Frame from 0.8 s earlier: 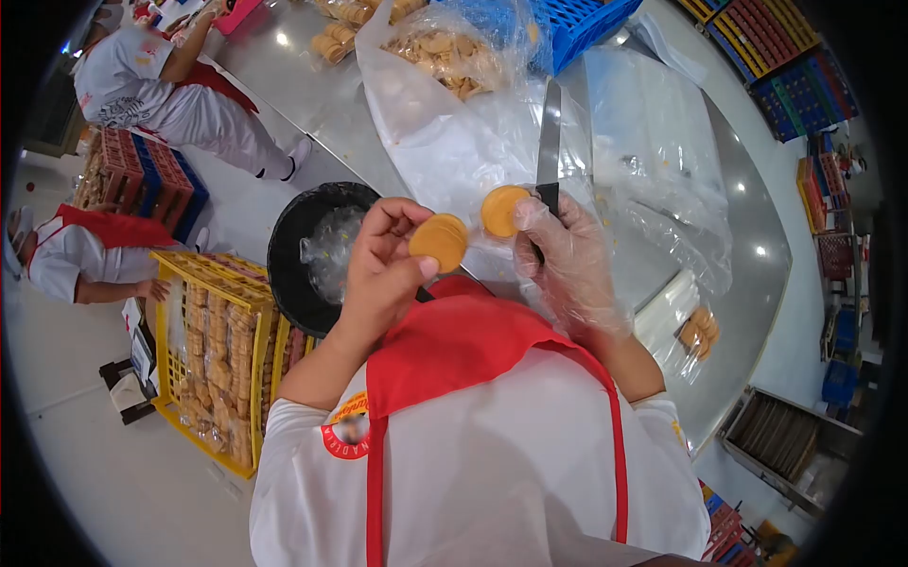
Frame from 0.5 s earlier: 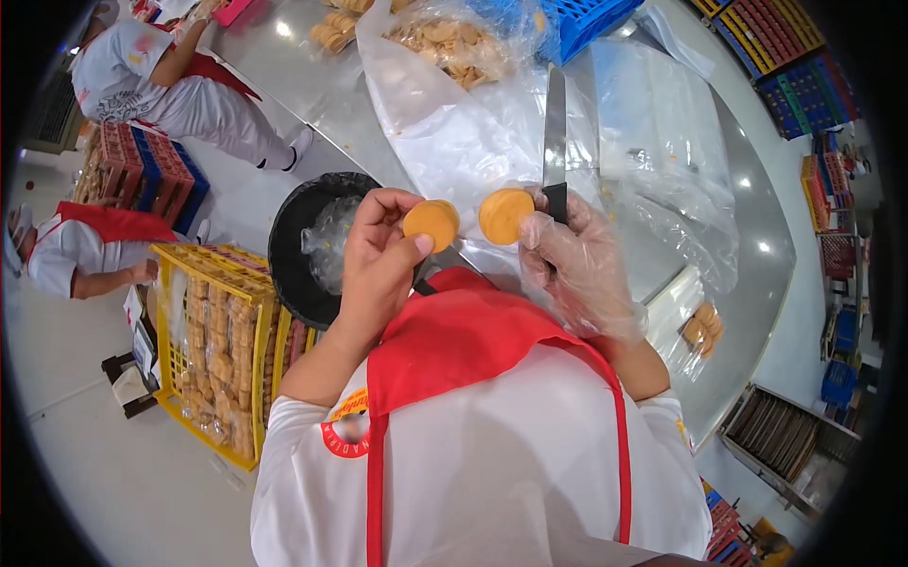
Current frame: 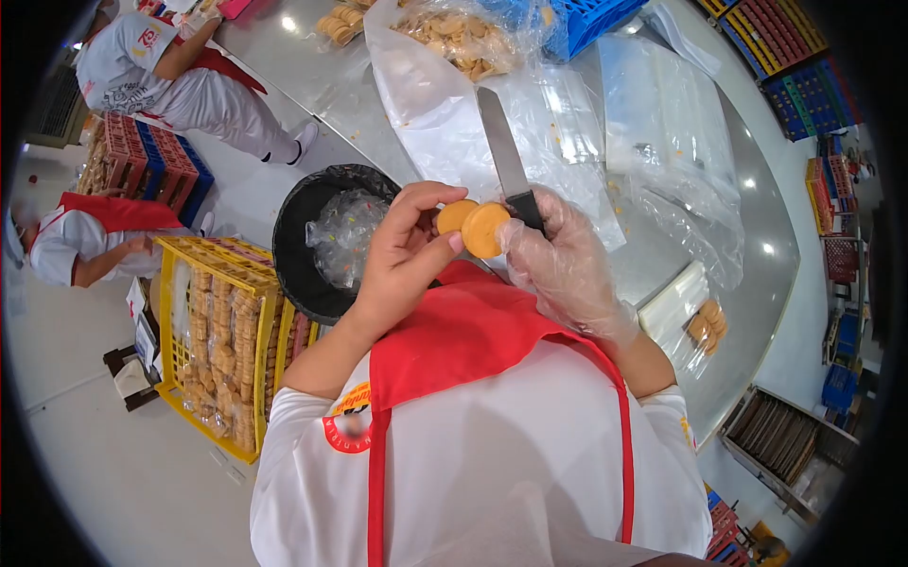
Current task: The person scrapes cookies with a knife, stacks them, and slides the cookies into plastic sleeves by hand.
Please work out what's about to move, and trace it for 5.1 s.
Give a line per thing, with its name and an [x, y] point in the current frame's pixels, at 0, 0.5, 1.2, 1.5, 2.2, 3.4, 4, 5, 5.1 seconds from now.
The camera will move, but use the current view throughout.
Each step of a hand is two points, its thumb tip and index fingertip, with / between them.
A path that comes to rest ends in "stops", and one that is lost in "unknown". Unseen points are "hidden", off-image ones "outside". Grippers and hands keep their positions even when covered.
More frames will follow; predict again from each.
black-handled knife: [508, 163] [506, 165] [532, 154] [526, 222] [634, 261] [654, 262] stops
small stack of round cookies: [455, 220] [455, 242] hidden hidden hidden hidden hidden hidden hidden
small stack of round cookies: [487, 230] [477, 242] [429, 248] [393, 235] [509, 215] [642, 301] [614, 240] [592, 262] [590, 269]
clear plastic sleeve with cookies: hidden hidden [523, 212] [523, 212] [523, 212] [523, 212] [527, 220] [528, 243] [527, 249]
left hand: [458, 243]/[460, 191] [472, 279]/[469, 212] [445, 288]/[418, 219] [414, 270]/[378, 208] [508, 251]/[506, 184] [377, 346]/[376, 332] [526, 242]/[541, 177] [521, 254]/[532, 215] [522, 260]/[533, 219]
right hand: [504, 232]/[493, 222] [495, 234]/[487, 218] [531, 201]/[517, 191] [557, 248]/[545, 217] [638, 289]/[649, 278] [638, 309]/[654, 286] [614, 250]/[616, 235] [599, 270]/[593, 226] [599, 280]/[588, 225]

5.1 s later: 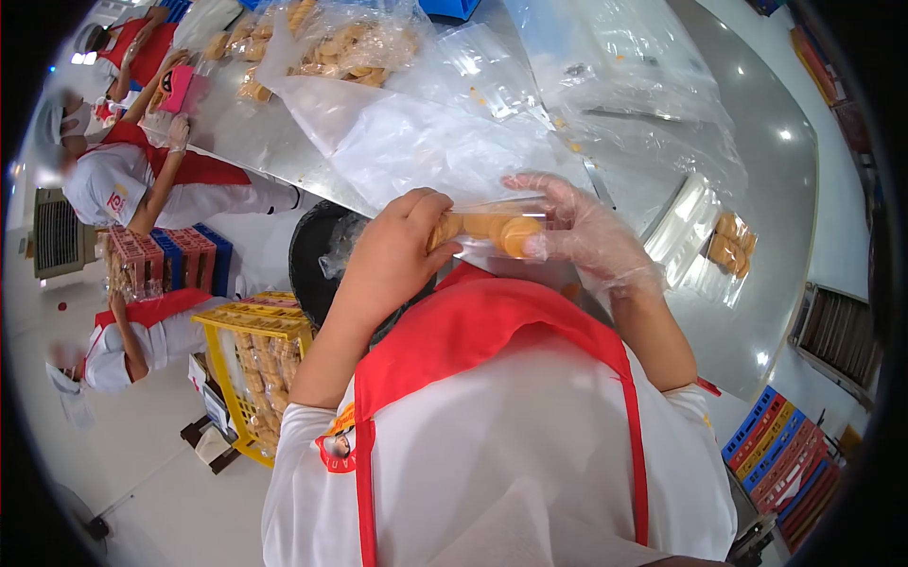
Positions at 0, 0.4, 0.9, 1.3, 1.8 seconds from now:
small stack of round cookies: [521, 235] [497, 244] [495, 250] [493, 252] [486, 242]
left hand: [454, 247]/[446, 203] [448, 260]/[442, 218] [456, 266]/[447, 225] [455, 266]/[444, 227] [447, 263]/[434, 222]
right hand: [526, 247]/[509, 185] [502, 257]/[499, 191] [498, 255]/[500, 185] [495, 258]/[504, 184] [495, 245]/[523, 246]

